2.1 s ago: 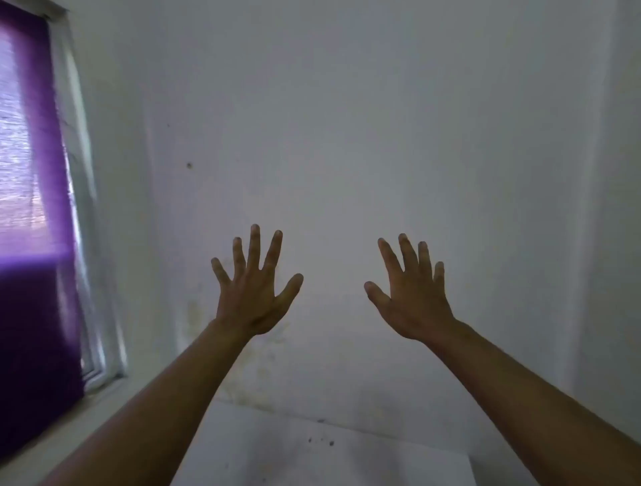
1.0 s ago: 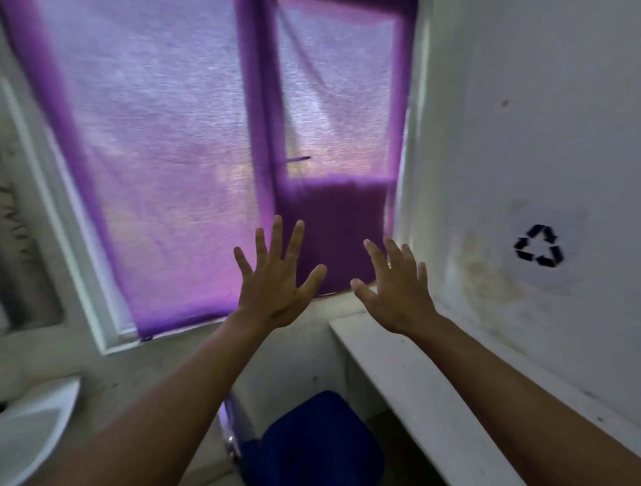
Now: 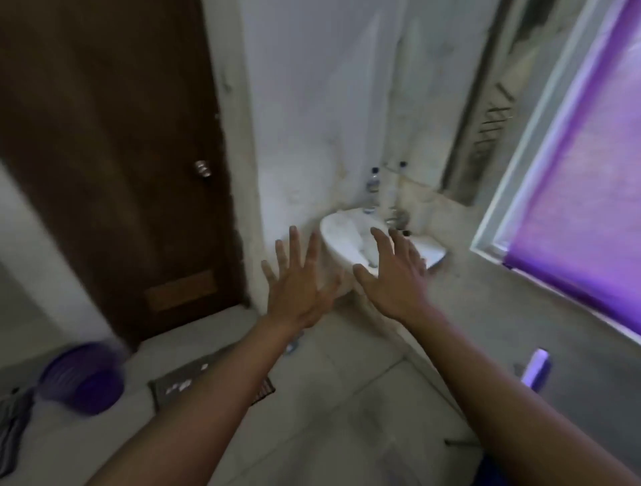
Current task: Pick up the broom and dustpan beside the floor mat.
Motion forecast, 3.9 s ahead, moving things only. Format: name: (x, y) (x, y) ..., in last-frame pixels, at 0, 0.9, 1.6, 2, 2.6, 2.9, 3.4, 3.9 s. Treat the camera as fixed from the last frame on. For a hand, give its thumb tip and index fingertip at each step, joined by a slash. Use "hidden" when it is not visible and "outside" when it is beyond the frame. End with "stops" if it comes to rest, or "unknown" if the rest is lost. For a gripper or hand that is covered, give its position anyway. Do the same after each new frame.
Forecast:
small blue-gray dustpan: (291, 346) (291, 346) (291, 346) (291, 346) (291, 346) (287, 349) (278, 362) (277, 365)
small blue-gray hand broom with white bristles: hidden hidden (289, 341) (289, 341) (289, 341) (288, 341) (279, 353) (279, 361)
left hand: (342, 270)/(315, 229) (175, 334)/(150, 322) (209, 401)/(193, 391) (226, 397)/(217, 391) (260, 373)/(258, 366) (259, 377)/(259, 366) (260, 379)/(259, 366) (262, 372)/(258, 361)
right hand: (356, 264)/(375, 226) (204, 334)/(210, 309) (242, 395)/(246, 381) (257, 377)/(258, 372) (282, 352)/(285, 349) (287, 347)/(291, 341) (283, 356)/(281, 347) (279, 363)/(283, 357)

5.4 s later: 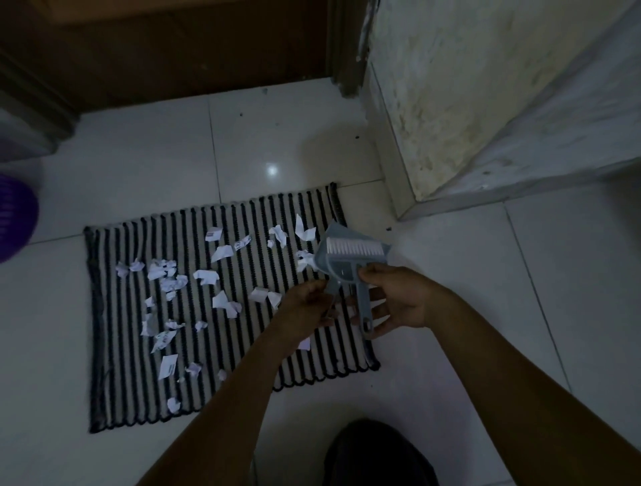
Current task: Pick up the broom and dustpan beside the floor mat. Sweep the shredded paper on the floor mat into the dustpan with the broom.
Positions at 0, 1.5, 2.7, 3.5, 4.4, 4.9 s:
small blue-gray dustpan: (347, 255) (233, 268) (255, 360) (259, 360) (270, 347) (296, 337)
small blue-gray hand broom with white bristles: (357, 267) (331, 251) (311, 351) (279, 362) (295, 327) (328, 293)
left hand: (330, 296)/(337, 288) (208, 295)/(201, 296) (222, 376)/(225, 371) (223, 372)/(217, 380) (232, 354)/(234, 360) (262, 351)/(258, 352)
right hand: (353, 273)/(349, 285) (348, 265)/(364, 245) (305, 367)/(300, 355) (269, 367)/(259, 367) (291, 339)/(280, 332) (334, 301)/(321, 301)

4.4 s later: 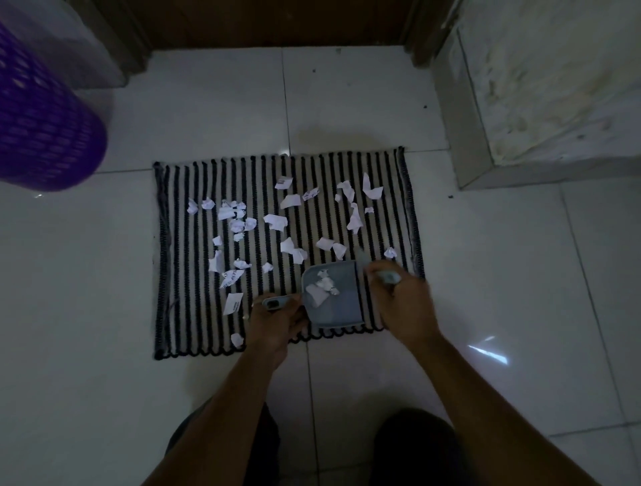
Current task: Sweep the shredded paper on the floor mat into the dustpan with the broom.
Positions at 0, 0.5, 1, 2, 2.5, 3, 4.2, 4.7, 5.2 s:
small blue-gray dustpan: (330, 296) (358, 289) (360, 288) (273, 280) (277, 295) (323, 289) (315, 297) (256, 350) (265, 358)
small blue-gray hand broom with white bristles: (375, 271) (401, 246) (402, 266) (349, 277) (339, 271) (381, 259) (357, 296) (321, 308) (286, 336)
left hand: (301, 296)/(298, 303) (329, 296)/(324, 297) (330, 296)/(327, 301) (238, 292)/(244, 293) (240, 300)/(248, 305) (291, 299)/(291, 301) (281, 316)/(292, 314) (220, 370)/(225, 371) (237, 380)/(244, 379)
right hand: (376, 278)/(366, 270) (411, 251)/(397, 250) (406, 271)/(395, 270) (354, 275)/(352, 271) (343, 278)/(337, 273) (385, 264)/(375, 263) (357, 292)/(351, 289) (323, 307)/(316, 305) (288, 337)/(279, 343)

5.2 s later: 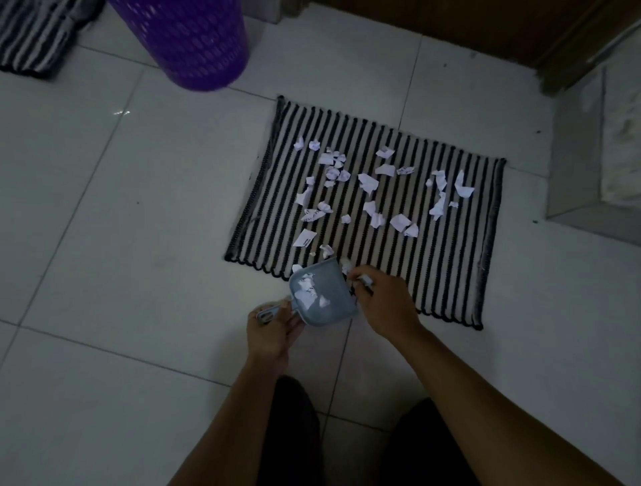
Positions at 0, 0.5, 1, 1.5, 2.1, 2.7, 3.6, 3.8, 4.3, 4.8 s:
small blue-gray dustpan: (320, 294) (318, 294) (256, 291) (261, 284) (278, 275) (267, 261) (271, 256) (272, 255) (273, 247) (278, 238)
small blue-gray hand broom with white bristles: (356, 277) (343, 276) (322, 273) (302, 273) (305, 270) (314, 235) (316, 241) (316, 242) (337, 203) (324, 212)
white shredded paper scraps: (357, 196) (357, 196) (357, 196) (357, 196) (357, 196) (357, 196) (273, 257) (273, 255) (273, 247) (279, 240)
left hand: (290, 302)/(296, 304) (287, 300)/(294, 302) (220, 298)/(225, 296) (227, 290)/(230, 291) (246, 283)/(253, 284) (235, 270)/(241, 271) (237, 265)/(243, 264) (237, 262)/(242, 262) (236, 251)/(242, 253) (242, 240)/(249, 244)
right hand: (357, 279)/(348, 279) (342, 280)/(335, 281) (319, 278)/(313, 277) (299, 278)/(291, 272) (302, 273)/(294, 273) (319, 246)/(309, 248) (325, 238)/(324, 228) (321, 237)/(320, 232) (341, 195)/(340, 190) (325, 202)/(321, 200)

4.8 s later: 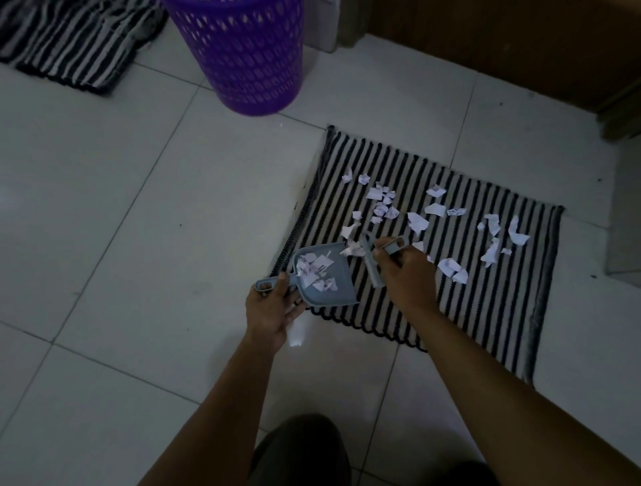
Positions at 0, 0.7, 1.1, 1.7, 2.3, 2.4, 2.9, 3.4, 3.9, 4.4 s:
small blue-gray dustpan: (322, 276) (322, 278) (310, 258) (312, 253) (328, 275) (329, 277) (326, 280) (310, 251) (313, 247) (317, 242)
small blue-gray hand broom with white bristles: (378, 257) (336, 280) (369, 227) (337, 240) (376, 268) (363, 272) (357, 281) (376, 222) (363, 227) (374, 221)
white shredded paper scraps: (316, 271) (315, 275) (303, 258) (307, 253) (326, 272) (324, 273) (324, 279) (307, 249) (312, 246) (318, 243)
left hand: (287, 275)/(292, 279) (290, 279)/(296, 283) (273, 260)/(282, 261) (275, 255)/(284, 255) (292, 268)/(298, 275) (293, 273)/(300, 280) (295, 281)/(298, 286) (274, 252)/(283, 253) (277, 244)/(283, 249) (282, 239)/(289, 243)
right hand: (380, 246)/(374, 243) (334, 278)/(329, 272) (372, 230)/(361, 224) (337, 241)/(330, 237) (373, 272)/(368, 271) (362, 272)/(357, 268) (359, 280)/(352, 273) (380, 230)/(369, 225) (367, 225)/(361, 221) (382, 217)/(380, 204)

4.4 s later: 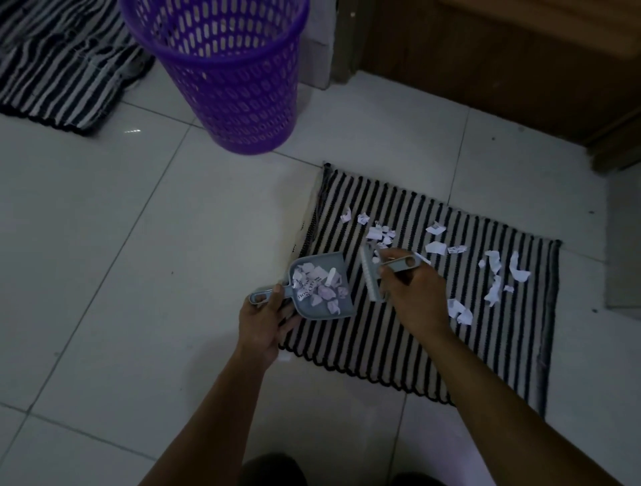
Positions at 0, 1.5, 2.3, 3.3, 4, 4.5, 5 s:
small blue-gray dustpan: (319, 288) (339, 276) (329, 268) (327, 266) (325, 269) (321, 268) (317, 267)
small blue-gray hand broom with white bristles: (379, 270) (392, 273) (414, 216) (354, 260) (353, 260) (351, 284) (382, 205)
white shredded paper scraps: (319, 287) (337, 273) (324, 269) (325, 268) (323, 272) (317, 266) (315, 268)
left hand: (281, 287)/(289, 288) (303, 273)/(305, 280) (293, 267)/(298, 271) (291, 266)/(300, 270) (287, 270)/(296, 269) (287, 270)/(298, 271) (279, 267)/(288, 270)
right hand: (387, 266)/(384, 251) (395, 270)/(389, 267) (419, 211)/(415, 207) (357, 260)/(350, 259) (358, 257)/(352, 256) (359, 283)/(354, 280) (386, 208)/(379, 203)

